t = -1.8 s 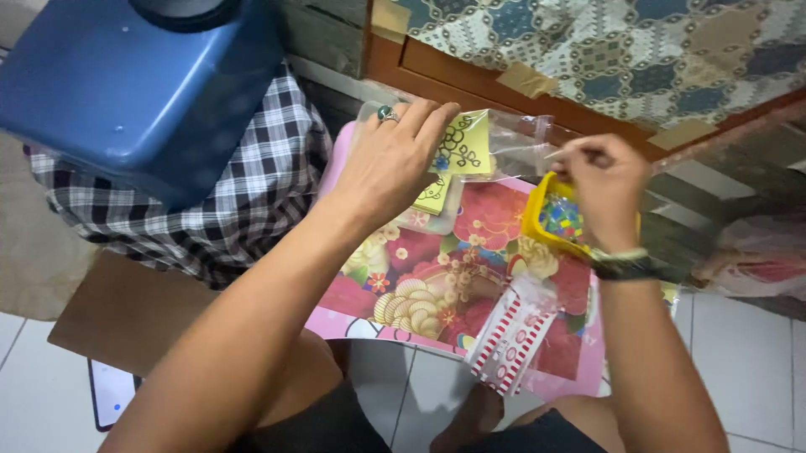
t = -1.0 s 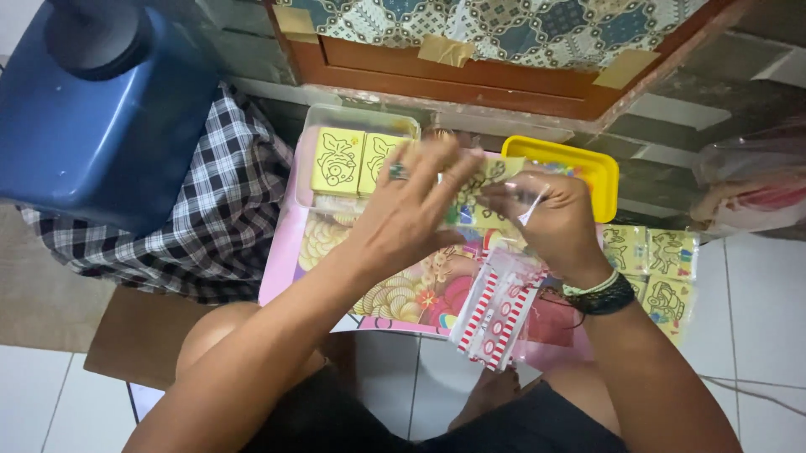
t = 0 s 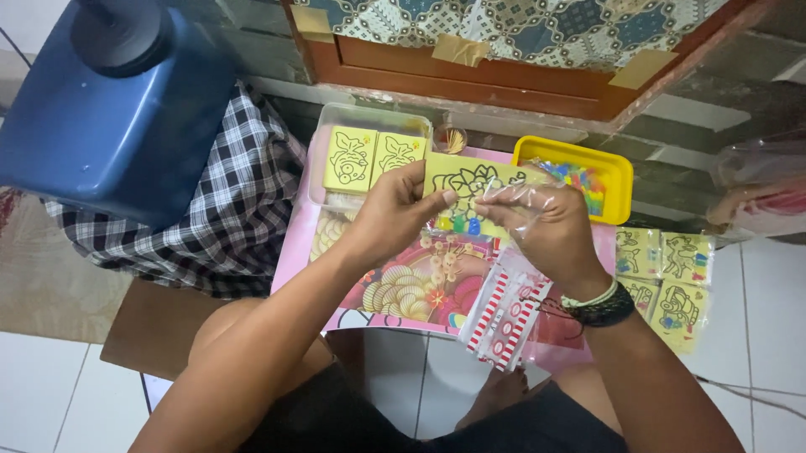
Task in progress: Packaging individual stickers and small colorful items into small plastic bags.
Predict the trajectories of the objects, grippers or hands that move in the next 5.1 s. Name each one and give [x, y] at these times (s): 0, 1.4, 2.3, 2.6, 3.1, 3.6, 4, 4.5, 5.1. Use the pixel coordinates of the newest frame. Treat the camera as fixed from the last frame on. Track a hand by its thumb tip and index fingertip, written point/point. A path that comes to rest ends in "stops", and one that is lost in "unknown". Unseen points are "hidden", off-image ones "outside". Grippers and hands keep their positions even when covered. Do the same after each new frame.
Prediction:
bagged yellow flower sticker card: [471, 194] [475, 166] [465, 219] [460, 217] [455, 223] [454, 215] [460, 214] [455, 208] [772, 295]
small packet of colorful pieces: [460, 225] [474, 197] [484, 241] [481, 231] [479, 240] [474, 227] [481, 223] [482, 222] [728, 302]
left hand: [455, 194]/[453, 191] [441, 180]/[428, 156] [451, 200]/[457, 144] [446, 190]/[465, 170] [450, 200]/[463, 169] [438, 200]/[447, 179] [443, 196]/[440, 190] [427, 184]/[423, 167] [440, 183]/[443, 168]
right hand: [480, 216]/[483, 205] [525, 166]/[528, 158] [504, 181]/[497, 175] [504, 181]/[508, 152] [480, 204]/[479, 177] [485, 203]/[482, 187] [492, 193]/[490, 198] [486, 191]/[489, 184] [743, 281]/[751, 274]

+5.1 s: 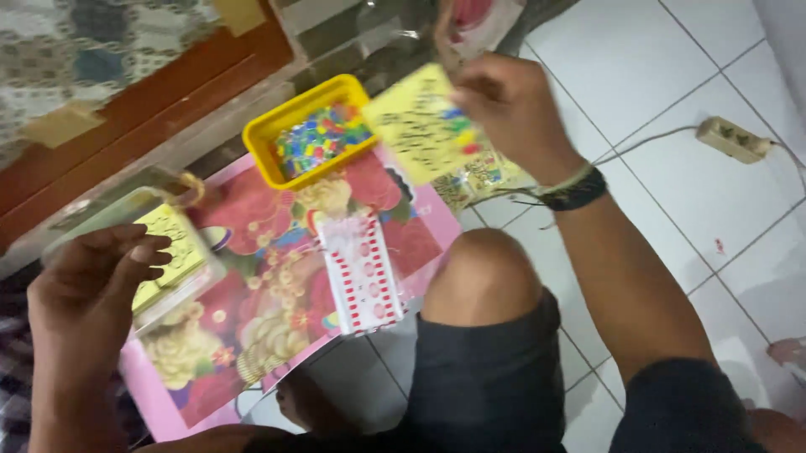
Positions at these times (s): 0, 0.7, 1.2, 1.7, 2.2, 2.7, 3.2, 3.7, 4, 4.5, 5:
bagged yellow flower sticker card: [422, 125] [511, 163] [495, 164] [467, 153] stops
small clear plastic bag: hidden hidden hidden hidden hidden hidden [327, 212] [209, 230] [210, 251] [222, 241] [185, 225]
small packet of colorful pieces: [461, 131] [526, 176] [510, 172] [495, 168] hidden hidden hidden hidden hidden hidden hidden
left hand: [146, 253]/[141, 236] [130, 273]/[134, 255] [159, 268]/[160, 247] [179, 257]/[177, 239] [232, 306]/[228, 279] [212, 315]/[200, 278] [233, 295]/[216, 253] [227, 256]/[215, 228] [207, 261]/[208, 248] [214, 262]/[219, 237] [163, 231]/[151, 228]
right hand: [457, 103]/[455, 93] [525, 154]/[521, 149] [504, 159]/[496, 155] [506, 153]/[503, 154] [414, 127]/[414, 120] [369, 199]/[368, 188] [335, 186]/[333, 187] [173, 209]/[192, 211] [189, 214]/[195, 208] [207, 216]/[203, 219] [200, 204]/[183, 199]

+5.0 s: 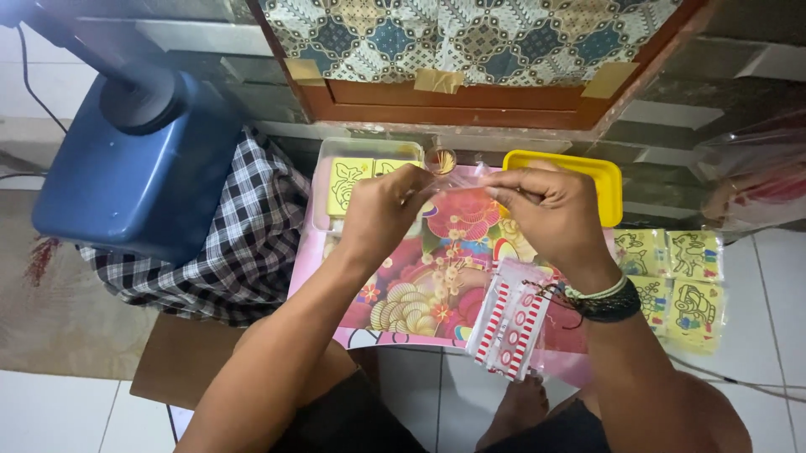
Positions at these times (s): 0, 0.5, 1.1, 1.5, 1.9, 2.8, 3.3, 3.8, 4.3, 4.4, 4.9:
small clear plastic bag: [458, 201] [476, 193] [459, 200] [460, 228] [432, 196] [346, 185] [339, 178] [350, 177] [358, 169] [360, 170] [386, 176]
yellow fish sticker card: [394, 170] [394, 170] [394, 170] [394, 170] [394, 170] [394, 170] [394, 170] [394, 170] [380, 173] [378, 169] [473, 158]
left hand: [432, 191]/[431, 184] [454, 238]/[467, 167] [451, 210]/[440, 149] [448, 228]/[461, 210] [408, 208]/[410, 206] [319, 213]/[321, 197] [318, 204]/[319, 188] [329, 200]/[327, 187] [336, 198]/[330, 183] [336, 197]/[331, 183] [351, 205]/[353, 194]
right hand: [490, 199]/[483, 188] [513, 167]/[464, 184] [470, 229]/[465, 216] [475, 227]/[467, 227] [464, 213]/[459, 212] [381, 222]/[373, 192] [372, 210]/[374, 199] [382, 211]/[386, 207] [391, 190]/[387, 181] [389, 184]/[387, 167] [515, 172]/[520, 170]

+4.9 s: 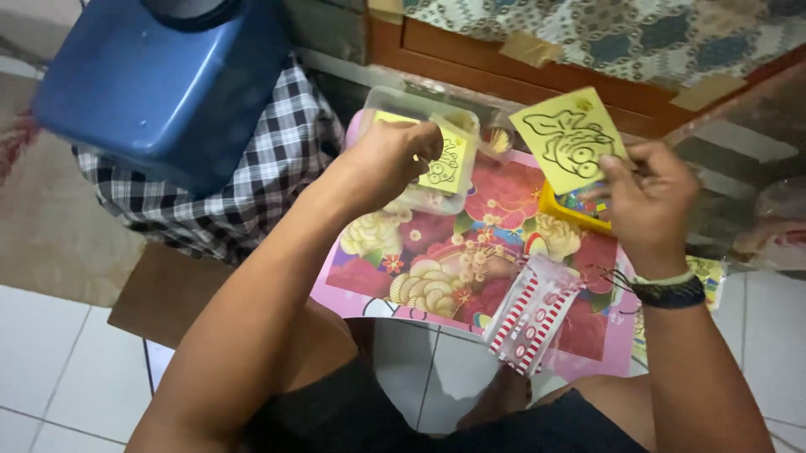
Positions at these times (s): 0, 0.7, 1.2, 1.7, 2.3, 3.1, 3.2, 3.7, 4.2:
small clear plastic bag: [469, 143] [508, 219] [502, 237] [512, 238] [522, 226] [517, 220] [514, 218] [484, 247] [486, 243]
yellow fish sticker card: [569, 140] [578, 203] [558, 223] [549, 229] [544, 220] [529, 229] [525, 228] [499, 254] [502, 250]
left hand: [421, 169]/[429, 157] [481, 209]/[512, 183] [485, 221]/[498, 199] [502, 232]/[514, 208] [511, 223]/[518, 196] [513, 222]/[522, 192] [515, 222]/[522, 186] [483, 235]/[521, 194] [474, 235]/[498, 205]
right hand: [604, 163]/[612, 162] [602, 199]/[596, 199] [594, 207]/[571, 191] [558, 212]/[561, 192] [559, 207]/[567, 196] [542, 219]/[546, 193] [540, 223]/[540, 195] [505, 232]/[505, 225] [533, 228]/[526, 225]

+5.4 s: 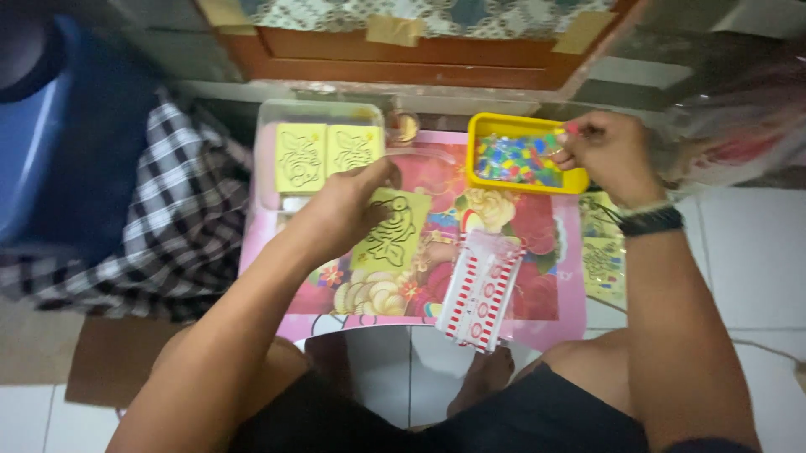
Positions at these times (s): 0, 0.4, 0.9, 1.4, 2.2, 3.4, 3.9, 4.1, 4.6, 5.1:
small clear plastic bag: [392, 225] [405, 239] [409, 241] [409, 238] [430, 180] [427, 136] [390, 118] [351, 103] [328, 112] [328, 114]
yellow fish sticker card: [390, 232] [404, 245] [408, 248] [406, 244] [420, 180] [411, 139] [374, 121] [334, 107] [313, 119] [314, 119]
small packet of colorful pieces: [560, 141] [448, 191] [423, 223] [415, 230] [422, 207] [411, 168] [370, 143] [327, 127] [311, 142] [313, 144]
left hand: [381, 219]/[393, 187] [404, 234]/[419, 208] [406, 235]/[426, 204] [407, 225]/[421, 204] [404, 211]/[403, 159] [402, 182]/[402, 144] [361, 154]/[361, 82] [319, 142]/[309, 66] [303, 139]/[284, 74] [311, 141]/[284, 75]
right hand: [564, 142]/[566, 137] [461, 191]/[461, 181] [432, 218]/[426, 211] [440, 218]/[436, 214] [447, 192]/[443, 195] [446, 154]/[450, 171] [442, 160]/[433, 151] [454, 127]/[446, 116] [404, 122]/[399, 110] [396, 120]/[402, 105]

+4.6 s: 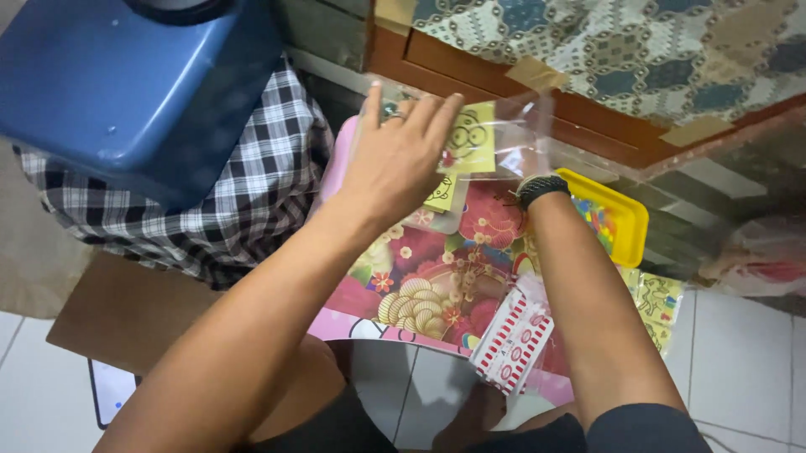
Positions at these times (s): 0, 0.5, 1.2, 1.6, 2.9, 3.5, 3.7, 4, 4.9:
small clear plastic bag: [476, 137] [476, 139] [521, 158] [554, 192] [561, 222] [538, 202] [533, 193] [539, 174] [548, 190]
yellow fish sticker card: [458, 138] [460, 139] [501, 155] [540, 189] [559, 222] [534, 202] [530, 191] [529, 172] [544, 188]
small packet of colorful pieces: [447, 159] [449, 161] [486, 171] [524, 200] [538, 244] [507, 224] [503, 214] [505, 203] [525, 221]
wooden toothpick: hidden hidden [618, 207] [588, 220] hidden hidden hidden hidden hidden
left hand: [438, 153]/[453, 90] [443, 156]/[454, 91] [462, 181]/[511, 112] [497, 205]/[557, 150] [546, 212]/[546, 189] [518, 191]/[514, 168] [509, 186]/[507, 167] [513, 172]/[506, 157] [527, 188]/[518, 175]
right hand: [497, 156]/[496, 143] [492, 152]/[500, 140] [629, 223]/[634, 209] [599, 234]/[604, 222] [573, 237]/[574, 227] [607, 233]/[587, 232] [580, 244]/[579, 233] [614, 232]/[610, 231] [607, 226]/[608, 221]

